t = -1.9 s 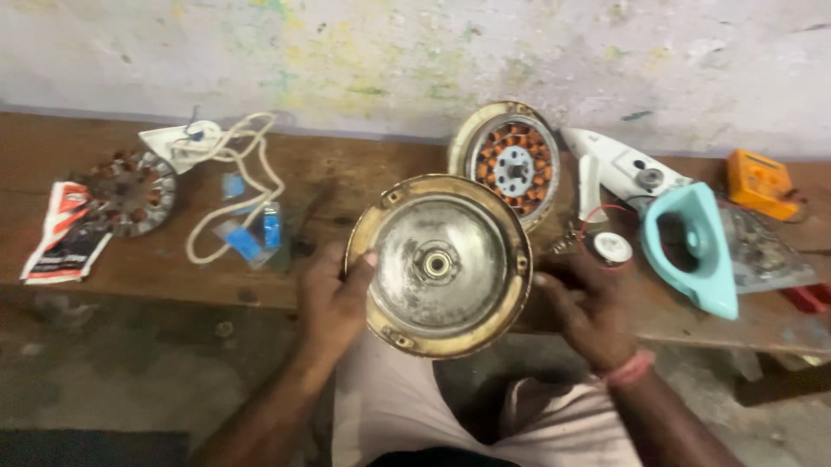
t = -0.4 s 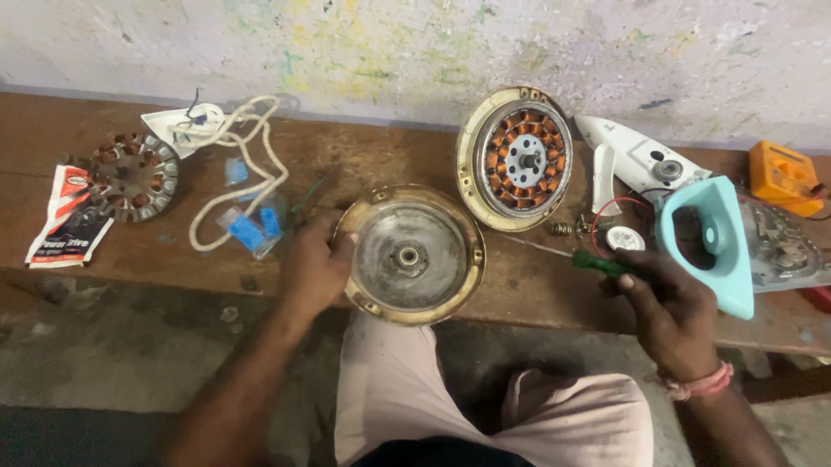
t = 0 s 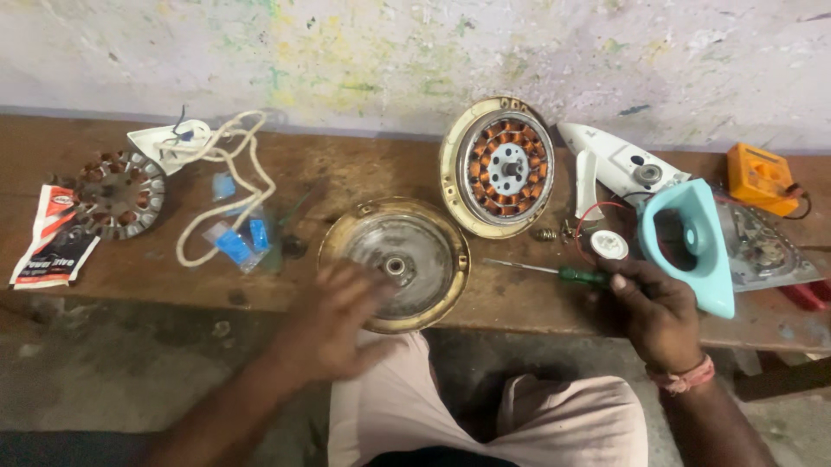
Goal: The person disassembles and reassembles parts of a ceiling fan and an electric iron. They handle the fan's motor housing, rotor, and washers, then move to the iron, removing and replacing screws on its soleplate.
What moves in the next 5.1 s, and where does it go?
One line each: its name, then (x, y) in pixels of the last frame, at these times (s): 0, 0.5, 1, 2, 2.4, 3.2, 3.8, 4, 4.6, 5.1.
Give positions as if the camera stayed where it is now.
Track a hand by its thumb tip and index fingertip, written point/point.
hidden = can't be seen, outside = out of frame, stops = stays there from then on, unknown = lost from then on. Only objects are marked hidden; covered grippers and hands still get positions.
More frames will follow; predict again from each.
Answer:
round cream fan housing cover: (393, 266) (390, 236) (353, 203) (355, 189) (373, 141) (357, 184) stops
green-handled screwdriver: (564, 274) (571, 271) (573, 270) (556, 271) (561, 271) (590, 288) stops
small metal coil spring: (547, 235) (547, 235) (547, 235) (547, 235) (547, 235) (524, 249) (509, 260) (502, 263) (497, 267) (496, 273)
left hand: (393, 343)/(388, 291) (356, 283)/(342, 290) (295, 187)/(305, 173) (305, 149)/(310, 157) (358, 176)/(353, 158) (370, 256)/(378, 220) (500, 273)/(500, 236) (491, 271)/(499, 245) (486, 264)/(490, 244) (493, 279)/(489, 261)
right hand: (620, 282)/(611, 267) (628, 279)/(614, 264) (631, 279)/(617, 262) (575, 299)/(578, 275) (569, 296)/(578, 267) (540, 248)/(542, 229) (508, 267)/(510, 243) (504, 272)/(509, 251) (505, 274)/(509, 260) (509, 269)/(508, 262)

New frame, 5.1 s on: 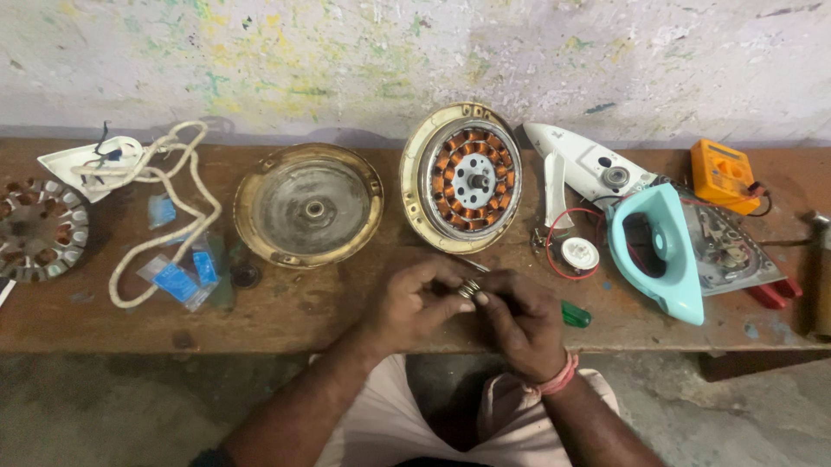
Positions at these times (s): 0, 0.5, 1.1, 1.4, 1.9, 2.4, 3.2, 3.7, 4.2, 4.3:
left hand: (465, 304)/(460, 285) (460, 291)/(465, 272) (459, 288)/(461, 282) (458, 291)/(453, 284) (455, 289)/(451, 274) (458, 291)/(465, 274) (456, 293)/(462, 275) (466, 301)/(466, 274) stops
right hand: (481, 294)/(480, 287) (478, 298)/(485, 284) (476, 300)/(478, 279) (473, 300)/(474, 270) (469, 306)/(475, 276) (473, 300)/(477, 280) (473, 298)/(479, 286) (478, 301)/(484, 286) (484, 302)/(481, 279) (484, 304)/(481, 279)

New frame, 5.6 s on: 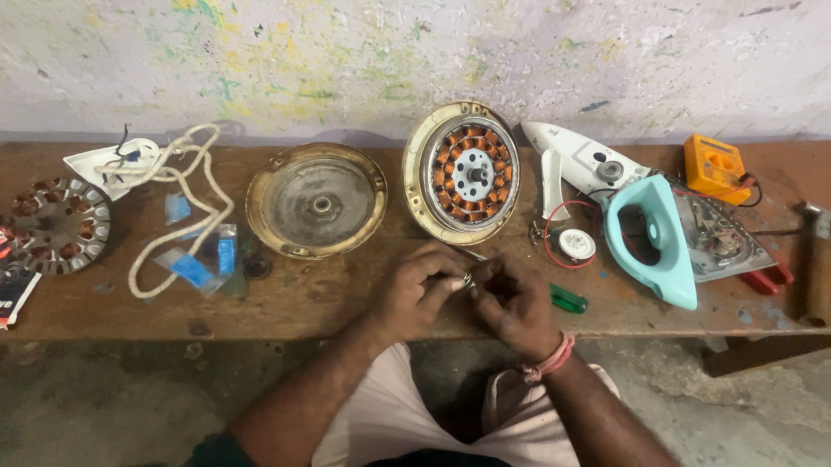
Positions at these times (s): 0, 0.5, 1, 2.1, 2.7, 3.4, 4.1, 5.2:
green-handled screwdriver: (557, 297) (557, 297) (557, 297) (557, 297) (532, 286) (488, 293) (449, 323) hidden
small metal coil spring: (467, 280) (468, 278) (468, 280) (463, 269) (413, 231) (420, 247) (412, 251) (437, 283)
left hand: (459, 282)/(460, 274) (466, 289)/(464, 269) (463, 288)/(465, 270) (457, 283)/(459, 259) (407, 248)/(415, 221) (421, 261)/(426, 236) (419, 259)/(411, 246) (437, 291)/(445, 261)
right hand: (477, 293)/(482, 282) (472, 294)/(477, 263) (475, 287)/(481, 275) (479, 280)/(485, 266) (549, 312)/(532, 281) (496, 313)/(487, 283) (448, 334)/(439, 314) (454, 288)/(455, 301)

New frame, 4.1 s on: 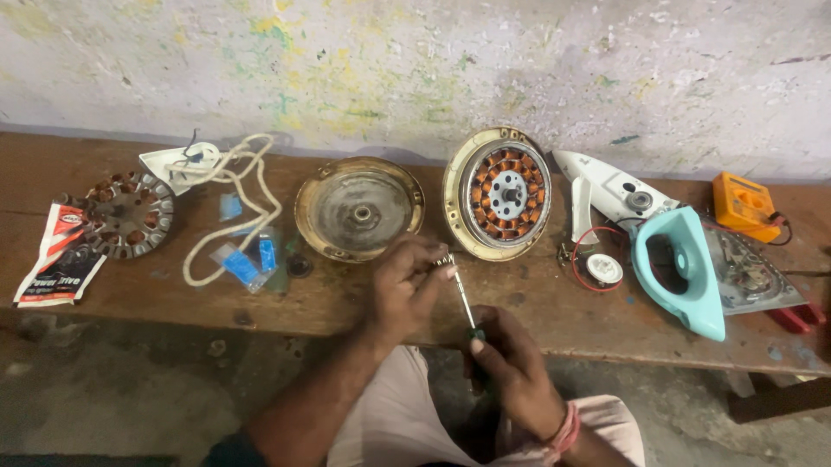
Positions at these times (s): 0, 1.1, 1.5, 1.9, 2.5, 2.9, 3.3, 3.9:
green-handled screwdriver: (475, 332) hidden hidden hidden hidden hidden (518, 385) hidden
small metal coil spring: (444, 261) (470, 290) (475, 297) (478, 303) (478, 310) (475, 307) (475, 302) (479, 314)
left hand: (450, 269)/(443, 256) (471, 296)/(480, 269) (464, 286)/(468, 294) (475, 313)/(476, 282) (470, 310)/(471, 310) (467, 305)/(472, 302) (471, 317)/(475, 292) (477, 328)/(479, 305)
right hand: (474, 343)/(465, 323) (484, 296)/(485, 310) (481, 307)/(489, 314) (493, 312)/(498, 325) (482, 324)/(492, 326) (481, 321)/(489, 323) (494, 313)/(495, 333) (494, 323)/(494, 333)

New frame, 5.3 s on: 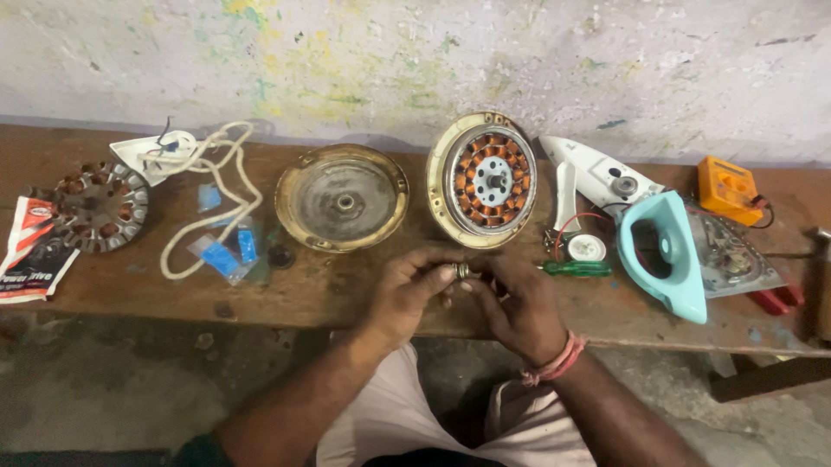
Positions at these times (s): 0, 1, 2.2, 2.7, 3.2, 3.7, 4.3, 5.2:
small metal coil spring: (464, 271) (470, 280) (473, 305) (478, 314) (479, 310) (479, 306) (474, 300) (477, 289)
left hand: (450, 272)/(461, 257) (462, 294)/(465, 270) (454, 295)/(471, 301) (471, 318)/(483, 318) (476, 314)/(480, 308) (465, 308)/(479, 298) (469, 311)/(468, 286) (460, 295)/(464, 283)
right hand: (470, 284)/(473, 263) (479, 289)/(474, 276) (468, 316)/(477, 299) (476, 332)/(479, 307) (467, 331)/(476, 304) (478, 317)/(485, 297) (479, 328)/(483, 311) (489, 301)/(484, 279)

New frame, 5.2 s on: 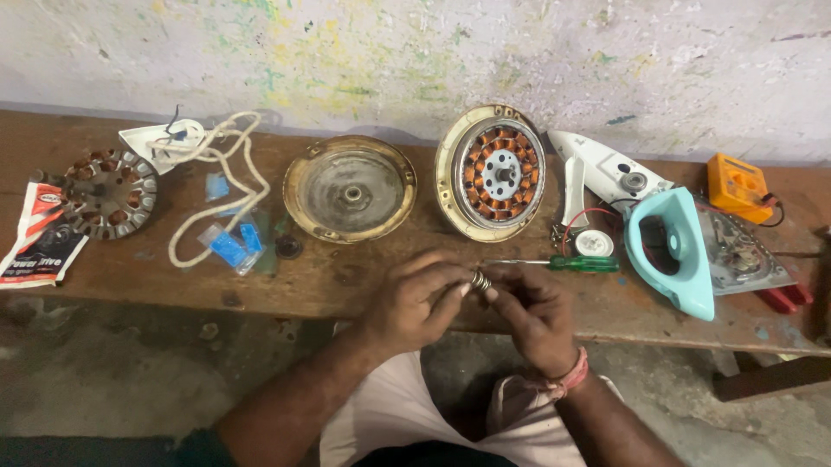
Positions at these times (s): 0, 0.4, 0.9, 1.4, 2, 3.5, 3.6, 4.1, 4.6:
green-handled screwdriver: (556, 263) (556, 263) (556, 263) (556, 263) (556, 263) (556, 263) (556, 263) (552, 263) (517, 278)
small metal coil spring: (480, 282) (476, 286) (470, 286) (469, 281) (465, 283) (460, 291) (462, 290) (452, 271) (444, 260)
left hand: (463, 287)/(467, 275) (467, 291)/(462, 284) (462, 290)/(469, 267) (462, 288)/(465, 264) (456, 284)/(455, 275) (457, 291)/(459, 283) (456, 290)/(456, 284) (452, 277)/(448, 260) (451, 266)/(449, 244)
right hand: (491, 294)/(487, 272) (483, 298)/(489, 284) (480, 298)/(482, 291) (476, 294)/(475, 278) (478, 289)/(479, 280) (473, 300)/(479, 289) (471, 295)/(477, 286) (546, 274)/(534, 252) (522, 286)/(506, 256)

